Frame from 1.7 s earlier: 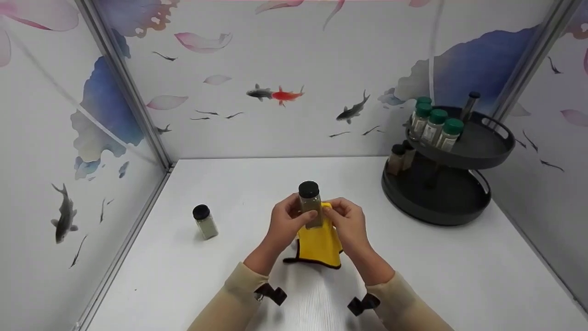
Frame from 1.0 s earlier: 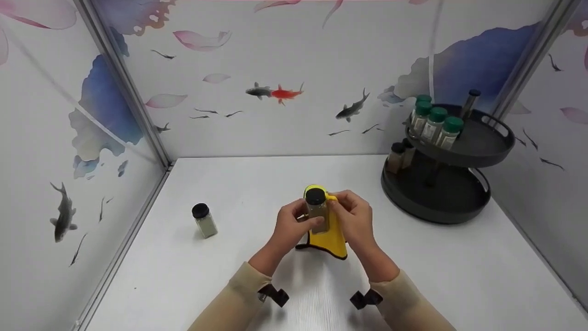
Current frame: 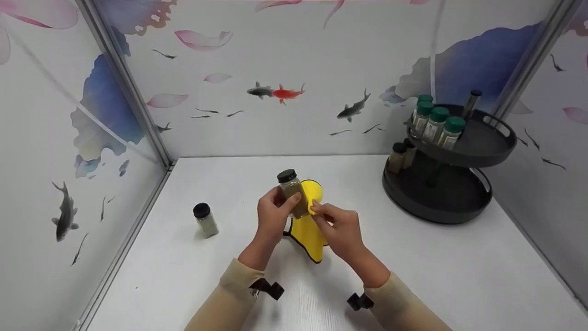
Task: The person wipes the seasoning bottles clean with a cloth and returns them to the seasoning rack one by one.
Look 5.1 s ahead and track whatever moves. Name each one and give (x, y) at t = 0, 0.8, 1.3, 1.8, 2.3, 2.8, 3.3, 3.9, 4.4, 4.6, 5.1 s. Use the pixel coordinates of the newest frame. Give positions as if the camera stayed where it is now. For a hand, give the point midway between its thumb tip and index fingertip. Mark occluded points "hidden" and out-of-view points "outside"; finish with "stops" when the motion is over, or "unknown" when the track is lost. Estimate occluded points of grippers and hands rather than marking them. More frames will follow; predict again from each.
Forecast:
black-capped glass jar of brown seasoning: (293, 193) (312, 204) (320, 211) (302, 198) (290, 191) (296, 201) (300, 213) (299, 216) (299, 218) (300, 219) (304, 211)
yellow cloth with black trim: (309, 223) (324, 238) (333, 225) (321, 205) (312, 219) (339, 222) (337, 222) (336, 223) (336, 224) (336, 224) (331, 222)
left hand: (301, 190) (321, 203) (330, 212) (311, 197) (298, 188) (303, 199) (306, 213) (305, 216) (306, 219) (308, 221) (313, 211)
right hand: (314, 212) (328, 203) (335, 197) (317, 210) (314, 212) (346, 194) (350, 191) (346, 192) (346, 192) (346, 193) (341, 196)

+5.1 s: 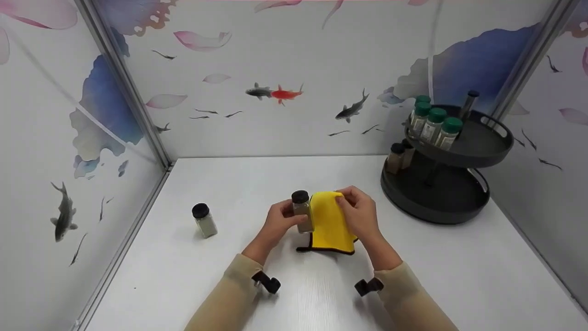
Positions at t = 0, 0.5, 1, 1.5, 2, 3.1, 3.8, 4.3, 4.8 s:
black-capped glass jar of brown seasoning: (302, 211) (310, 214) (307, 209) (305, 208) (310, 213) (311, 213) (306, 205) (299, 198) (296, 197)
yellow cloth with black trim: (330, 222) (324, 232) (320, 226) (318, 228) (323, 232) (324, 232) (316, 235) stops
left hand: (311, 211) (319, 211) (316, 206) (314, 204) (320, 212) (320, 210) (315, 203) (306, 196) (304, 194)
right hand: (339, 197) (328, 202) (322, 205) (320, 205) (325, 202) (326, 202) (321, 206) (318, 210) (317, 210)

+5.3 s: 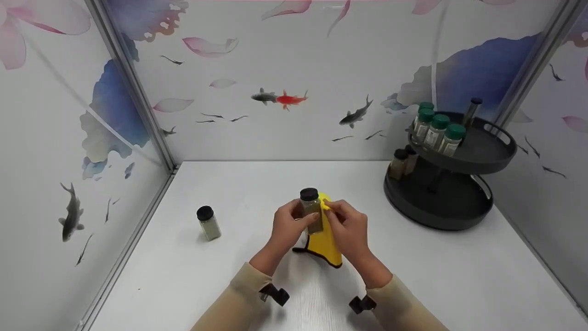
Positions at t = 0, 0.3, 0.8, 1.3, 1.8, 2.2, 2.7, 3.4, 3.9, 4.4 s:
black-capped glass jar of brown seasoning: (311, 211) (316, 214) (315, 215) (304, 203) (306, 204) (313, 212) (314, 214) (313, 218) (309, 209) (301, 200)
yellow cloth with black trim: (324, 235) (330, 235) (327, 236) (314, 241) (318, 239) (324, 238) (325, 235) (325, 237) (320, 227) (311, 233)
left hand: (321, 208) (325, 212) (324, 213) (313, 200) (314, 201) (322, 210) (323, 215) (323, 217) (318, 207) (308, 198)

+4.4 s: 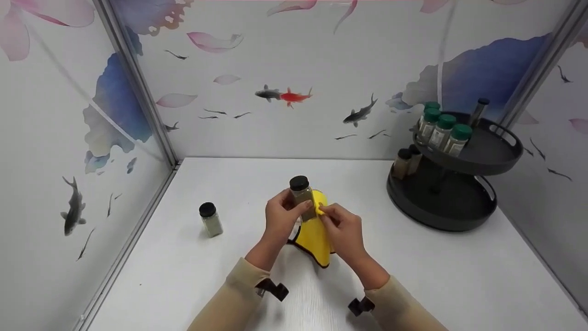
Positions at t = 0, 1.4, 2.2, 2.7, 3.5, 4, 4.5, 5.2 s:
black-capped glass jar of brown seasoning: (304, 198) (315, 211) (321, 217) (315, 211) (307, 203) stops
yellow cloth with black trim: (314, 232) (328, 226) (331, 236) (324, 234) (318, 229) (315, 235) (315, 241) (319, 237)
left hand: (312, 196) (324, 209) (330, 217) (324, 208) (314, 198) (314, 197) (316, 200) (317, 204)
right hand: (323, 212) (329, 208) (334, 204) (330, 207) (325, 210) (333, 207) (330, 209) (336, 206)

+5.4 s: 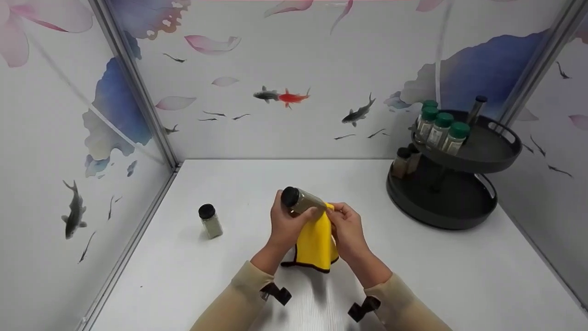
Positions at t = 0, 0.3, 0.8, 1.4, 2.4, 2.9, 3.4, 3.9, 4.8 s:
right hand: (331, 208) (334, 206) (335, 206) (330, 208) (329, 209) (334, 207) (336, 208) (330, 210) (321, 219)

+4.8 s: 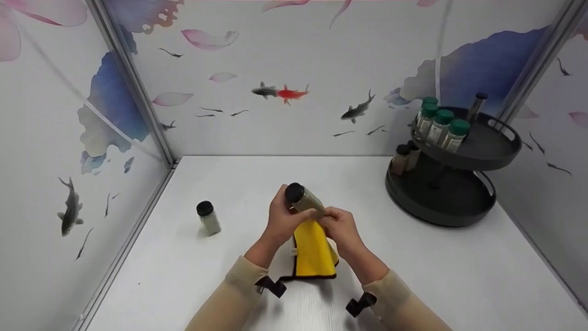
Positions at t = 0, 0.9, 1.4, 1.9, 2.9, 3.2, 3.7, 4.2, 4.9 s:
black-capped glass jar of brown seasoning: (304, 200) (302, 198) (305, 201) (303, 199) (304, 204) (307, 206) (318, 209) (346, 196) (386, 185)
yellow cloth with black trim: (313, 247) (305, 237) (314, 231) (308, 233) (331, 234) (344, 231) (352, 228) stops
left hand: (314, 202) (312, 200) (315, 202) (312, 202) (314, 206) (317, 208) (327, 210) (354, 198) (394, 185)
right hand: (319, 216) (327, 210) (332, 205) (328, 208) (356, 213) (370, 214) (383, 204) (420, 195) (418, 205)

